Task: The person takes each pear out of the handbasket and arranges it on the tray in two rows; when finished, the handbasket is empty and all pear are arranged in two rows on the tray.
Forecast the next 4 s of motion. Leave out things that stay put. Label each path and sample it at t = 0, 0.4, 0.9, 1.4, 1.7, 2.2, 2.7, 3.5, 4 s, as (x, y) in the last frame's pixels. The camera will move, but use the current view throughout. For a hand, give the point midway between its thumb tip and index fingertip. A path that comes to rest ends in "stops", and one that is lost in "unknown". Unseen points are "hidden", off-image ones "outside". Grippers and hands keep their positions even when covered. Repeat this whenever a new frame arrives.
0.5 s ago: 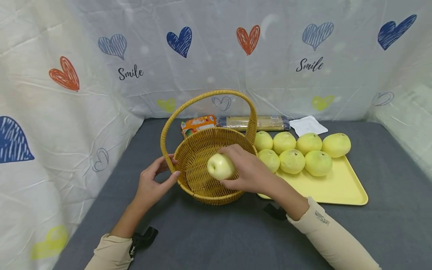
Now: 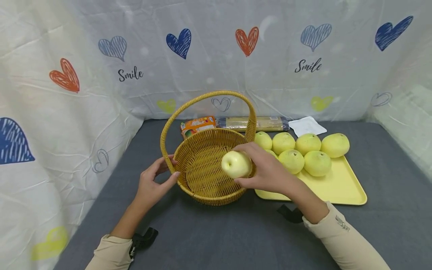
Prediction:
pale yellow pear: (236, 164) (250, 160) (272, 155) (297, 152) (314, 145) (342, 146) (346, 155) (343, 163) (342, 164)
right hand: (232, 167) (248, 162) (268, 156) (293, 151) (313, 144) (335, 145) (340, 152) (338, 161) (337, 162)

